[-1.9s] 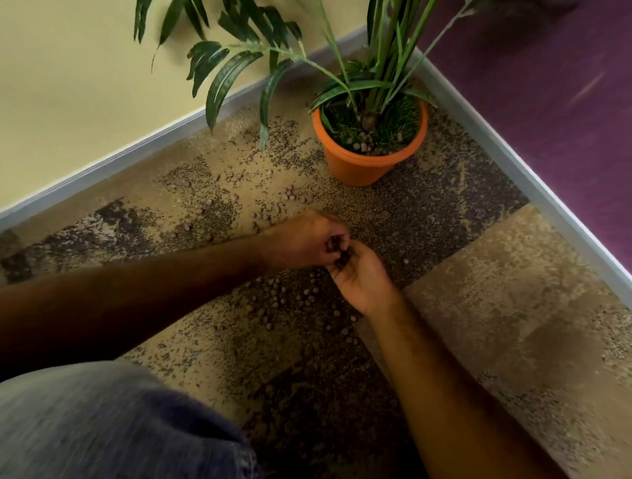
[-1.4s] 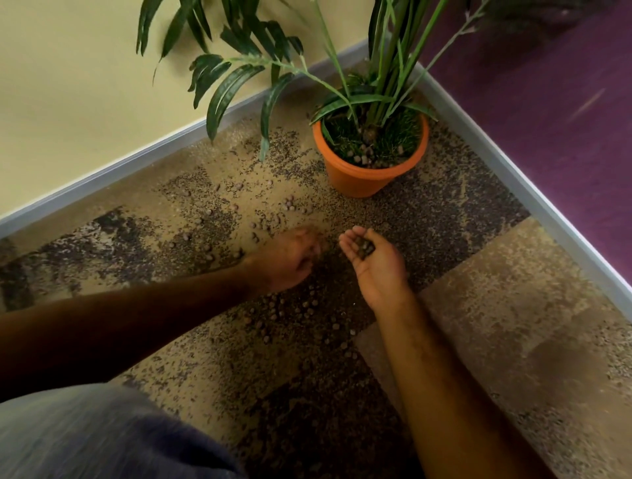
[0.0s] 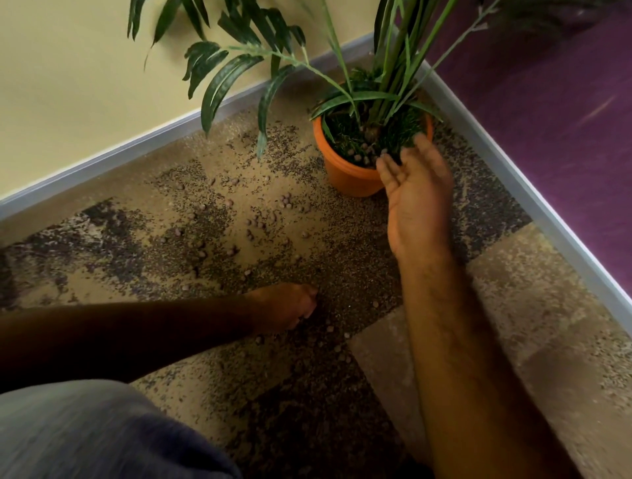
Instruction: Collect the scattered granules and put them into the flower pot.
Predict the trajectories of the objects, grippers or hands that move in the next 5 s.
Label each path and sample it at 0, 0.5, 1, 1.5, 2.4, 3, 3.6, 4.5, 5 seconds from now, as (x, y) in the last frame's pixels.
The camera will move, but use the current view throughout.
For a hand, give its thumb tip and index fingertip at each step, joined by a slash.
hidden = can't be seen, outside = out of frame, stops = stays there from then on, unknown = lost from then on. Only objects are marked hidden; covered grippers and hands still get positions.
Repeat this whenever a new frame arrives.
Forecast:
handful of brown clay granules: hidden (296, 269) (329, 264) (343, 260) (375, 150) (369, 156) (369, 156) hidden hidden
handful of brown clay granules: hidden hidden hidden hidden hidden hidden (261, 232) (284, 207) (350, 125)
handful of brown clay granules: hidden hidden hidden hidden hidden hidden (376, 295) (403, 156) hidden
left hand: (298, 316)/(305, 314) (295, 278)/(309, 266) (324, 274)/(339, 258) (312, 250)/(322, 231) (266, 268)/(277, 252) (259, 247)/(268, 209) (250, 241)/(260, 236) (291, 216)/(295, 213) (349, 138)/(356, 125)
right hand: (405, 155)/(411, 141) (375, 211)/(359, 218) (338, 252)/(321, 248) (353, 243)/(331, 238) (397, 164)/(385, 154) (424, 270)/(423, 266) (364, 299)/(366, 293) (383, 151)/(385, 140) (395, 165)/(386, 157)

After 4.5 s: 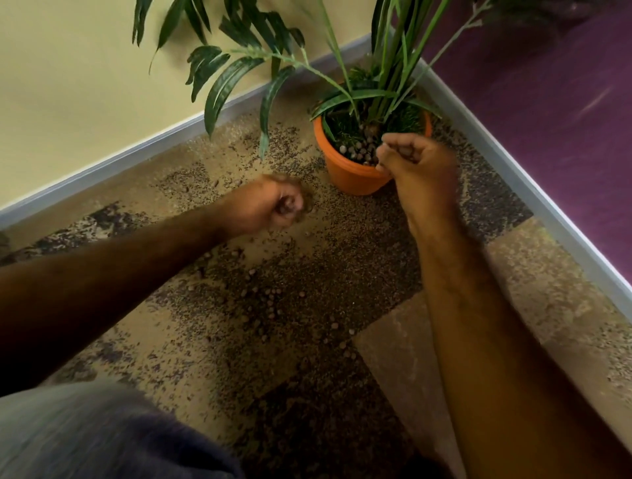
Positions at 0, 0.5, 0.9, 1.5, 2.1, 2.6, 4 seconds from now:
handful of brown clay granules: (286, 205) (350, 122) hidden hidden hidden hidden hidden
left hand: (293, 214)/(298, 211) (349, 135)/(355, 122) (325, 162)/(330, 156) (277, 212)/(283, 180) (283, 209)/(286, 206) (271, 221)/(274, 224) (320, 172)/(325, 162)
right hand: (383, 147)/(385, 137) (395, 161)/(386, 153) (348, 219)/(341, 219) (310, 223)/(301, 206) (313, 219)/(310, 215) (319, 222)/(311, 210) (314, 260)/(314, 255)

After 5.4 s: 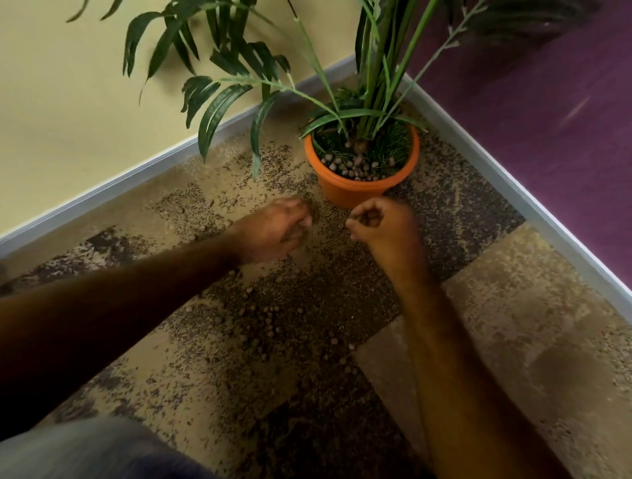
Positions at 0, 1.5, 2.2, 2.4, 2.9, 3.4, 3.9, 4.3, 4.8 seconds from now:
handful of brown clay granules: hidden hidden (303, 306) (302, 307) (336, 263) (386, 165) hidden hidden hidden
handful of brown clay granules: hidden hidden hidden hidden (278, 242) (324, 154) (329, 145) hidden hidden
left hand: (304, 231)/(304, 225) (298, 276)/(311, 243) (292, 267)/(296, 259) (284, 264)/(287, 254) (276, 256)/(279, 253) (333, 173)/(338, 160) (330, 153)/(343, 139) (292, 218)/(302, 210) (248, 297)/(253, 279)
right hand: (352, 220)/(356, 214) (343, 241)/(333, 231) (297, 315)/(294, 309) (296, 312)/(294, 310) (320, 265)/(318, 262) (371, 167)/(368, 155) (378, 168)/(381, 162) (339, 257)/(339, 257) (271, 313)/(267, 295)

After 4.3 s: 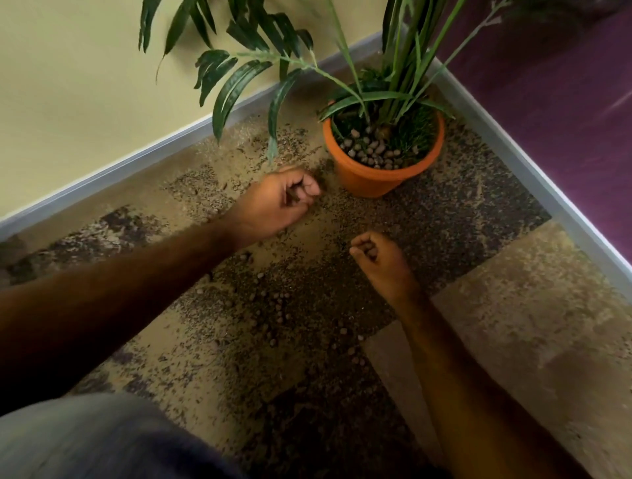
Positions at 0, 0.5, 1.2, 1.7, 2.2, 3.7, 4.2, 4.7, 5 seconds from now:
handful of brown clay granules: hidden hidden (260, 288) (263, 281) (283, 226) (348, 115) hidden hidden hidden
handful of brown clay granules: hidden (285, 294) (277, 295) (298, 294) (391, 199) hidden hidden hidden hidden
handful of brown clay granules: hidden hidden hidden hidden hidden hidden hidden (264, 300) (280, 311)
left hand: (307, 205)/(317, 198) (258, 284)/(264, 265) (261, 297)/(268, 290) (258, 296)/(270, 287) (289, 245)/(296, 237) (350, 135)/(355, 121) (306, 199)/(317, 188) (274, 313)/(278, 292) (287, 325)/(289, 307)
right hand: (352, 248)/(352, 247) (280, 301)/(278, 282) (287, 298)/(277, 289) (299, 297)/(295, 293) (374, 204)/(375, 198) (363, 232)/(365, 235) (332, 336)/(337, 320) (326, 357)/(320, 347) (325, 349)/(322, 346)

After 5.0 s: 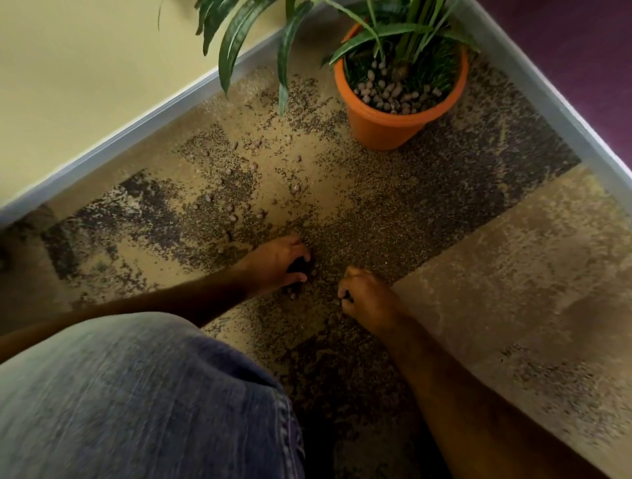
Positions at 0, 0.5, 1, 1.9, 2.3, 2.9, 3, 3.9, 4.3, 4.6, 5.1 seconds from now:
handful of brown clay granules: (347, 295) (366, 242) (427, 121) hidden hidden hidden hidden hidden hidden hidden hidden
handful of brown clay granules: (299, 267) (303, 263) (328, 147) (361, 59) hidden hidden hidden hidden hidden hidden hidden
handful of brown clay granules: hidden hidden hidden hidden hidden (287, 278) (289, 288) (301, 220) (357, 74) (357, 53) hidden
handful of brown clay granules: hidden hidden hidden hidden hidden (363, 304) (365, 306) (389, 196) (433, 94) (446, 61) hidden
left hand: (306, 279)/(307, 262) (300, 267)/(307, 265) (336, 168)/(342, 163) (361, 80)/(374, 76) (292, 197)/(296, 196) (292, 300)/(291, 270) (291, 308)/(295, 276) (312, 232)/(316, 227) (365, 97)/(370, 86) (357, 76)/(364, 66) (343, 65)/(355, 50)
right hand: (344, 301)/(341, 298) (352, 244)/(353, 243) (404, 118)/(406, 116) (434, 101)/(438, 99) (351, 255)/(353, 254) (369, 317)/(355, 305) (367, 311)/(356, 305) (370, 197)/(372, 189) (413, 98)/(417, 87) (426, 72)/(431, 61) (432, 63)/(435, 64)

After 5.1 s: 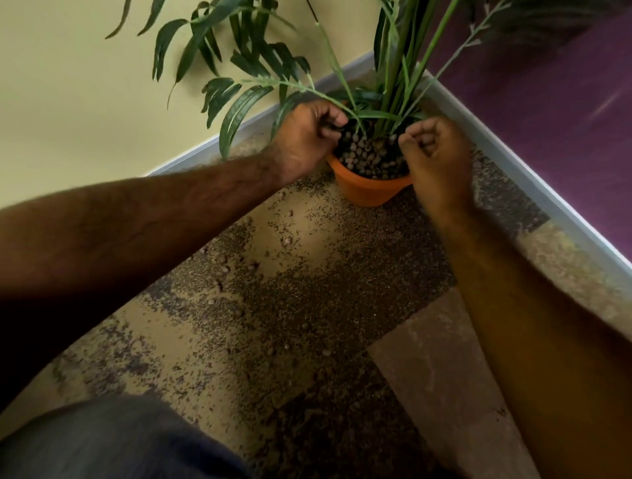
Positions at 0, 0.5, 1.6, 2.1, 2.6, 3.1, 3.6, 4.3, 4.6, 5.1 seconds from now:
handful of brown clay granules: hidden hidden (237, 307) (248, 256) (337, 144) (343, 133) hidden hidden hidden hidden
handful of brown clay granules: hidden hidden hidden (304, 305) (409, 165) (413, 132) hidden hidden hidden hidden
left hand: (328, 140)/(338, 128) (269, 239)/(278, 233) (234, 314)/(242, 312) (256, 266)/(260, 261) (346, 162)/(351, 152) (342, 155)/(356, 138) (310, 198)/(320, 189) (300, 347)/(305, 332) (291, 379)/(305, 340) (299, 384)/(311, 361)
right hand: (403, 141)/(406, 141) (315, 304)/(316, 300) (276, 366)/(264, 358) (303, 312)/(294, 306) (385, 172)/(388, 163) (408, 146)/(409, 127) (385, 211)/(387, 202) (325, 370)/(323, 346) (321, 385)/(310, 362) (316, 382)/(304, 373)

